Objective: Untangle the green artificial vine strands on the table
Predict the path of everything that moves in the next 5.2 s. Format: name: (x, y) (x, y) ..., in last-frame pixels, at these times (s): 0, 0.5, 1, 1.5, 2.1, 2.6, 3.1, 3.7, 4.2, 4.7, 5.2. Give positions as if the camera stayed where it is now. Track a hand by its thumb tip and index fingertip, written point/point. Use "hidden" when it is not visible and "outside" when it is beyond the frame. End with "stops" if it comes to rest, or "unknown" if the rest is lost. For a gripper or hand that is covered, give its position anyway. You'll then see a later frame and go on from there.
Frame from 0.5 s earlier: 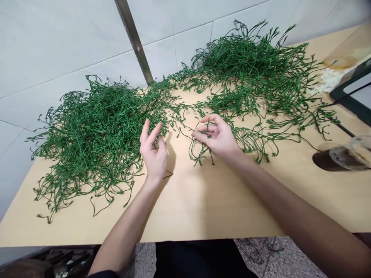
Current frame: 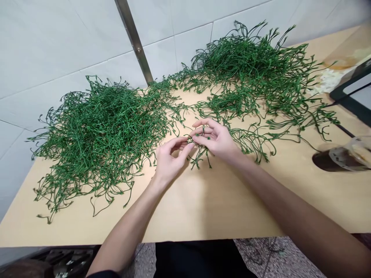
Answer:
left hand: (193, 145)/(190, 141) (185, 144)/(188, 144) (195, 148)/(191, 145) (187, 152)/(186, 144) (183, 151)/(181, 140) (187, 149)/(183, 135) (185, 146)/(181, 133) (185, 146)/(184, 134) (186, 145)/(186, 148) (188, 144)/(185, 152) (185, 144)/(181, 153)
right hand: (189, 139)/(195, 128) (190, 142)/(192, 131) (189, 145)/(192, 132) (186, 145)/(193, 135) (189, 146)/(191, 136) (194, 146)/(191, 137) (191, 144)/(190, 136) (188, 144)/(197, 132) (188, 142)/(198, 132) (189, 144)/(198, 136) (193, 142)/(197, 138)

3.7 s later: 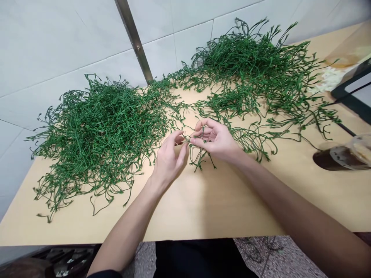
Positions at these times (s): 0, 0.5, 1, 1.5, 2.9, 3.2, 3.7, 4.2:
left hand: (185, 144)/(184, 133) (186, 144)/(186, 147) (188, 143)/(185, 151) (185, 143)/(181, 152) (185, 140)/(183, 138) (188, 143)/(188, 141) (193, 147)/(189, 143) (192, 146)/(186, 142)
right hand: (188, 143)/(197, 131) (188, 141)/(198, 131) (189, 143)/(198, 135) (193, 141)/(197, 137) (190, 141)/(195, 130) (190, 143)/(195, 131) (190, 144)/(194, 135) (190, 144)/(193, 138)

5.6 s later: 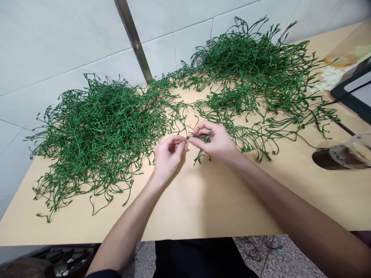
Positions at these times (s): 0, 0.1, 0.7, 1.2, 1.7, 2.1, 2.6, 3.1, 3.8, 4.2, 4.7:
left hand: (186, 143)/(185, 141) (186, 143)/(184, 140) (186, 141)/(188, 138) (193, 149)/(194, 144) (193, 148)/(189, 139) (194, 150)/(187, 138) (194, 150)/(191, 141) (187, 142)/(176, 138) (183, 140)/(174, 134) (185, 142)/(186, 140) (184, 141)/(186, 145)
right hand: (189, 141)/(194, 136) (189, 141)/(194, 134) (191, 143)/(196, 132) (190, 148)/(194, 132) (189, 150)/(191, 132) (185, 152)/(191, 132) (187, 151)/(190, 132) (189, 146)/(193, 129) (188, 149)/(191, 131) (189, 147)/(192, 129) (188, 146)/(194, 127)

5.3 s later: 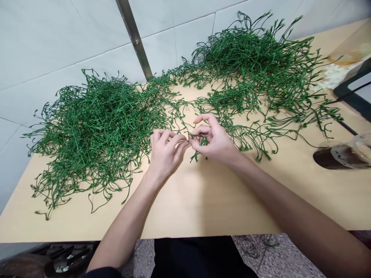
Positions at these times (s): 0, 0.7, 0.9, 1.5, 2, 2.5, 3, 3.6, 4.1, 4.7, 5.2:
left hand: (187, 142)/(185, 140) (186, 143)/(183, 144) (185, 143)/(183, 144) (186, 137)/(184, 148) (166, 128)/(162, 119) (182, 144)/(187, 134) (181, 137)/(183, 137) (185, 140)/(186, 143) (188, 141)/(188, 148) (187, 140)/(178, 126) (188, 138)/(179, 132)
right hand: (191, 142)/(195, 125) (192, 144)/(191, 129) (193, 145)/(188, 131) (192, 140)/(193, 135) (194, 133)/(192, 127) (192, 138)/(190, 133) (186, 141)/(191, 135) (185, 141)/(194, 134) (185, 143)/(195, 134) (186, 140)/(200, 126) (185, 140)/(199, 127)

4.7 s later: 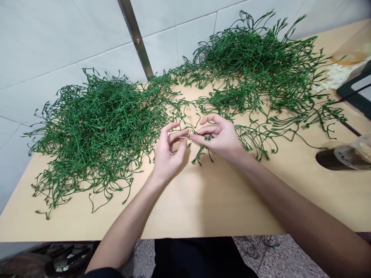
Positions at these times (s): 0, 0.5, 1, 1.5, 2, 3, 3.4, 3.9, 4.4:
small bunch of green vine strands: (202, 147) (202, 147) (200, 147) (199, 146) (205, 141) (191, 137) (191, 142) (191, 145) (192, 146)
left hand: (188, 140)/(180, 126) (189, 138)/(180, 132) (186, 136)/(186, 140) (192, 137)/(190, 148) (180, 133)/(167, 120) (186, 140)/(185, 127) (190, 138)/(186, 139) (184, 140)/(182, 141) (186, 140)/(181, 140)
right hand: (187, 140)/(202, 126) (187, 140)/(201, 127) (188, 139)/(199, 130) (189, 139)/(200, 132) (193, 127)/(204, 125) (195, 134)/(185, 127) (193, 133)/(187, 128) (190, 141)/(189, 124) (190, 142)/(190, 124)

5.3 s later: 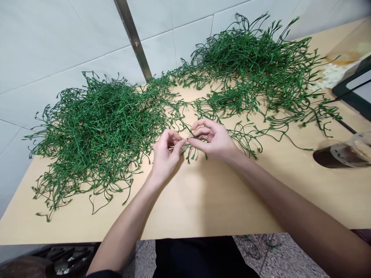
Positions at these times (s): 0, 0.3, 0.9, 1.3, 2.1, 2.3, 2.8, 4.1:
left hand: (184, 141)/(179, 141) (191, 140)/(183, 138) (188, 143)/(182, 129) (185, 143)/(184, 137) (185, 144)/(181, 139) (184, 143)/(183, 138) (183, 142)/(185, 146) (186, 137)/(186, 136)
right hand: (187, 142)/(192, 131) (189, 140)/(195, 128) (190, 140)/(197, 124) (188, 142)/(194, 126) (186, 142)/(193, 129) (187, 141)/(194, 130) (188, 142)/(193, 132) (189, 135)/(190, 126)

